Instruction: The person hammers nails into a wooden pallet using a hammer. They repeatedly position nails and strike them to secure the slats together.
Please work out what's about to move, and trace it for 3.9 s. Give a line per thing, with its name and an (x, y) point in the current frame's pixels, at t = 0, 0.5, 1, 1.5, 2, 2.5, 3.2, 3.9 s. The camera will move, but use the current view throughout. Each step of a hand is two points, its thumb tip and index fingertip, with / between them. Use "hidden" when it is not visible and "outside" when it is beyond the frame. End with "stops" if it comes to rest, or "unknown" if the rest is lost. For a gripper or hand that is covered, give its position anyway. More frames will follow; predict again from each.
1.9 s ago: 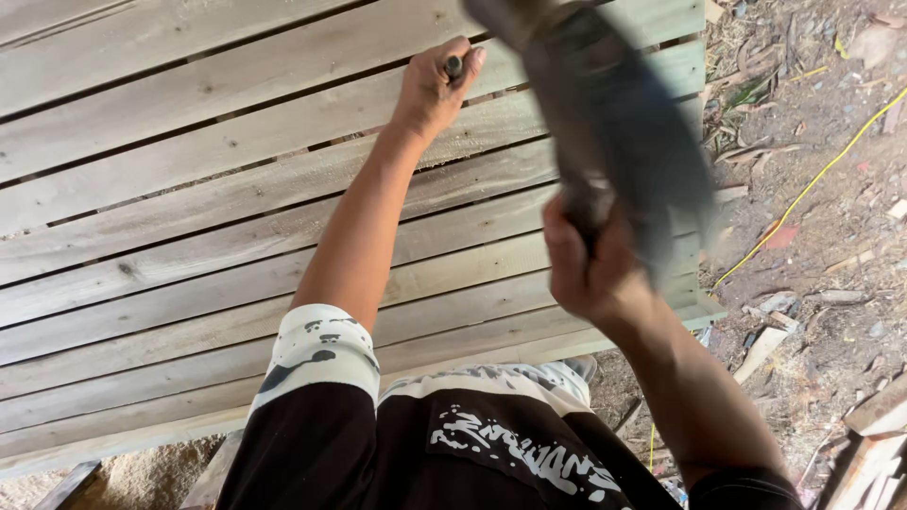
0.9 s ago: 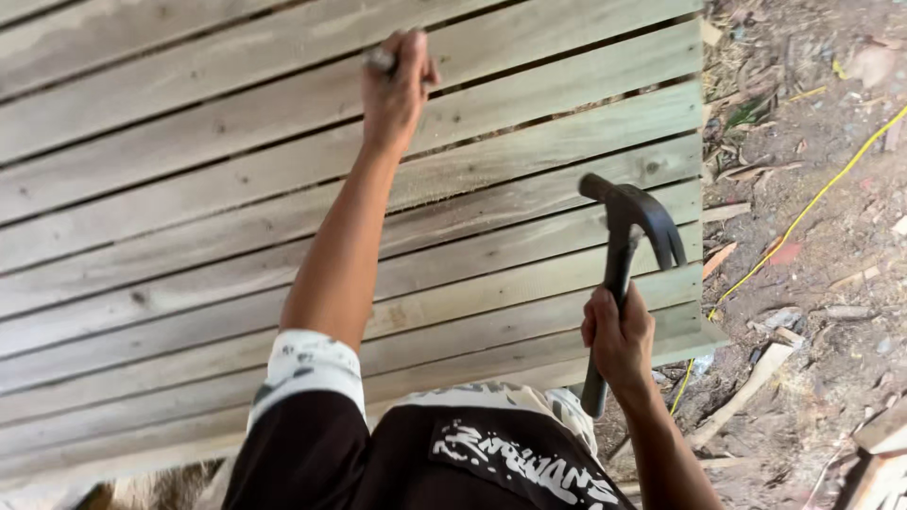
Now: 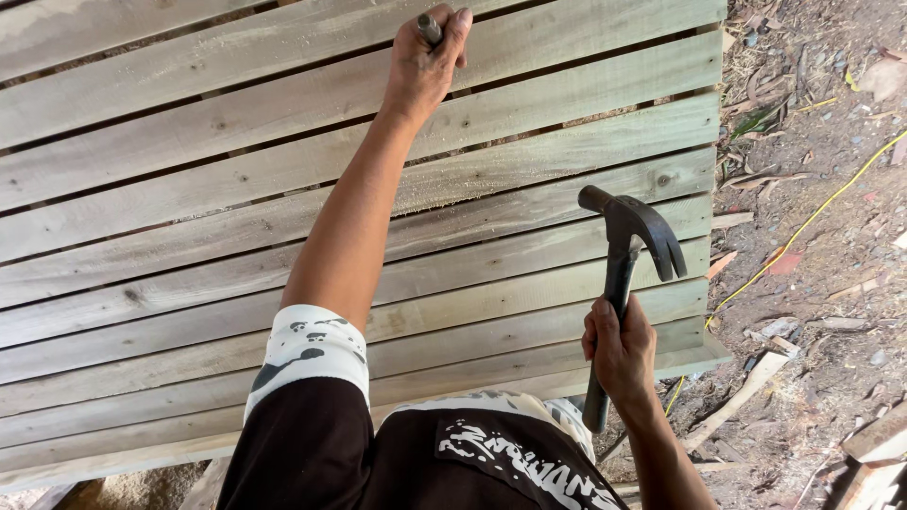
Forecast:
black claw hammer: (619, 276) (651, 180) (559, 139) (602, 287) (617, 309) (611, 289) (515, 64) (624, 271)
metal nail punch: (431, 31) (443, 26) (459, 29) (365, 6) outside outside outside outside
left hand: (468, 12)/(450, 55) (479, 11)/(453, 48) (478, 31)/(469, 43) outside/(408, 19) outside outside outside outside
right hand: (603, 301)/(597, 318) (603, 250)/(600, 248) (522, 183)/(546, 176) (586, 308)/(579, 321) (600, 324)/(591, 340) (596, 307)/(587, 322) (498, 75)/(533, 100) (603, 282)/(614, 300)

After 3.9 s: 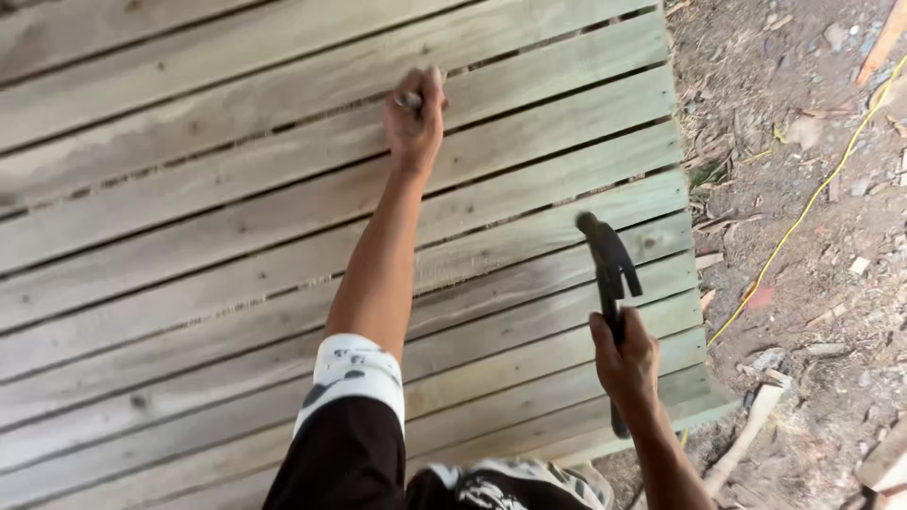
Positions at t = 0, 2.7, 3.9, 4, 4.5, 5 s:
black claw hammer: (611, 297) (558, 157) (610, 294) (615, 301) (597, 239) (464, 77)
metal nail punch: (411, 101) (414, 94) (374, 35) (381, 37) (392, 41) (413, 21)
left hand: (430, 59)/(432, 90) (430, 86)/(427, 98) (397, 11)/(393, 56) (404, 17)/(394, 59) (415, 22)/(403, 64) (431, 21)/(410, 39)
right hand: (595, 310)/(608, 326) (554, 213)/(558, 211) (599, 317)/(594, 329) (604, 323)/(601, 336) (588, 265)/(584, 277) (463, 111)/(491, 113)

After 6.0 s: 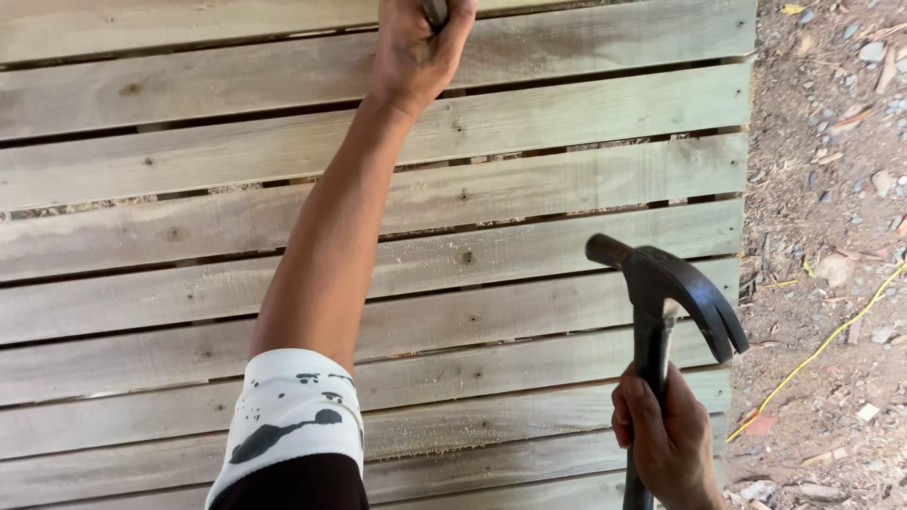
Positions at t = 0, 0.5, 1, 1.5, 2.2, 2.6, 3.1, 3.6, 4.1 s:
black claw hammer: (651, 351) (718, 160) outside (610, 219) (591, 229) (599, 227) (608, 212) (625, 135) (565, 11)
metal nail punch: (435, 13) outside outside outside outside outside outside outside outside
left hand: outside/(447, 24) outside/(457, 26) outside outside outside outside outside outside outside
right hand: (637, 376)/(625, 385) (676, 275)/(666, 286) (618, 86)/(620, 110) (599, 222)/(586, 245) (572, 233)/(574, 260) (580, 230)/(581, 258) (588, 221)/(589, 249) (605, 143)/(612, 173) (536, 16)/(573, 32)

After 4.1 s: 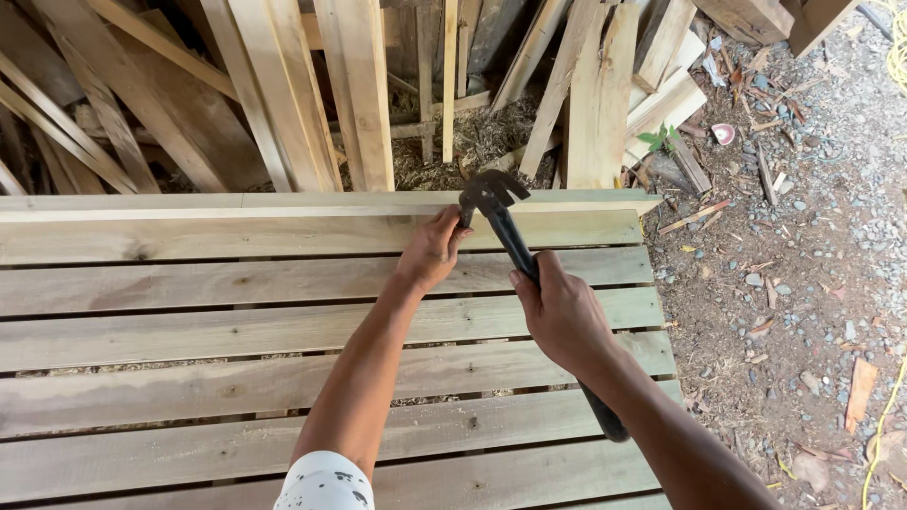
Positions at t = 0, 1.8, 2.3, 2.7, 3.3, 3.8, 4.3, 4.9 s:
black claw hammer: (529, 272) outside outside outside outside outside outside outside
metal nail punch: (466, 214) (427, 208) outside outside outside outside outside outside
left hand: (471, 227)/(464, 223) (446, 216)/(446, 214) outside outside outside outside outside outside
right hand: (514, 274)/(535, 281) outside outside outside outside outside outside outside

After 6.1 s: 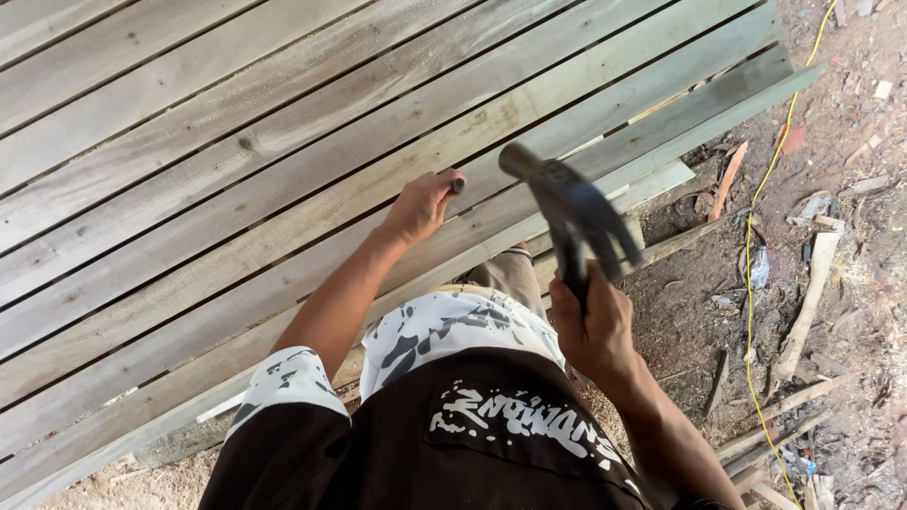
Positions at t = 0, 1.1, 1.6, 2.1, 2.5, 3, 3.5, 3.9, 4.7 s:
black claw hammer: (570, 248) (570, 257) (552, 241) (517, 240) (557, 252) (560, 237) (542, 219) (543, 208) (520, 215)
metal nail punch: (456, 187) (429, 157) (434, 167) (445, 189) (376, 153) (410, 137) (422, 145) (424, 150) (410, 169)
left hand: (454, 192)/(456, 187) (430, 169)/(432, 160) (437, 172)/(434, 171) (435, 182)/(442, 177) (401, 153)/(403, 150) (413, 151)/(413, 141) (425, 151)/(421, 143) (426, 162)/(424, 153) (417, 176)/(418, 166)
right hand: (562, 289)/(567, 289) (562, 288)/(570, 291) (547, 275)/(552, 270) (507, 246)/(520, 249) (549, 274)/(554, 264) (549, 264)/(555, 273) (529, 251)/(535, 251) (512, 246)/(512, 241) (519, 235)/(527, 239)

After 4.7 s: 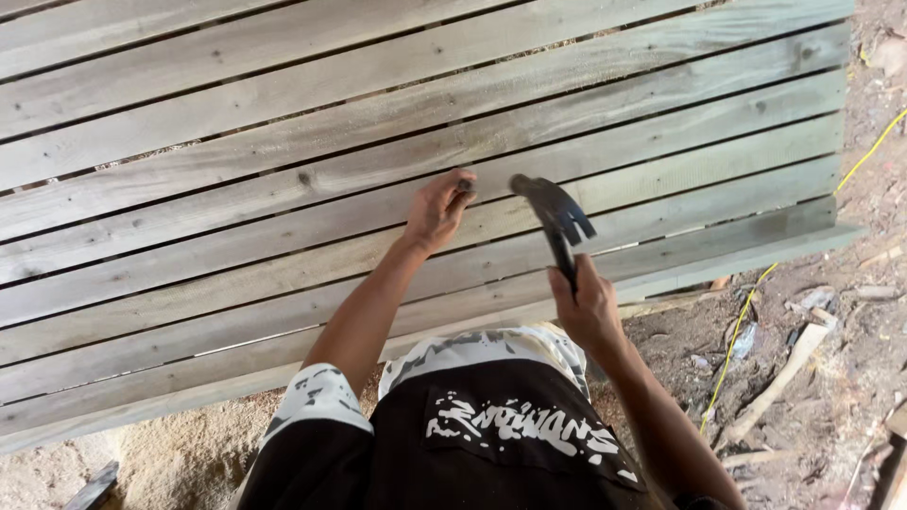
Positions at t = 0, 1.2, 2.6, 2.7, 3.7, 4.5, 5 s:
black claw hammer: (563, 258) (583, 268) (543, 227) (517, 221) (578, 192) (547, 139) (522, 150)
metal nail punch: (463, 187) (445, 146) (458, 157) (457, 165) (436, 99) (437, 101) (448, 110)
left hand: (468, 195)/(472, 186) (451, 152)/(448, 146) (456, 161)/(459, 150) (455, 162)/(458, 152) (443, 105)/(440, 99) (446, 105)/(445, 98) (451, 111)/(451, 100)
right hand: (558, 277)/(563, 282) (575, 279)/(585, 289) (520, 241)/(532, 225) (519, 236)/(532, 232) (568, 211)/(573, 228) (538, 179)/(543, 182) (512, 169)/(520, 148)

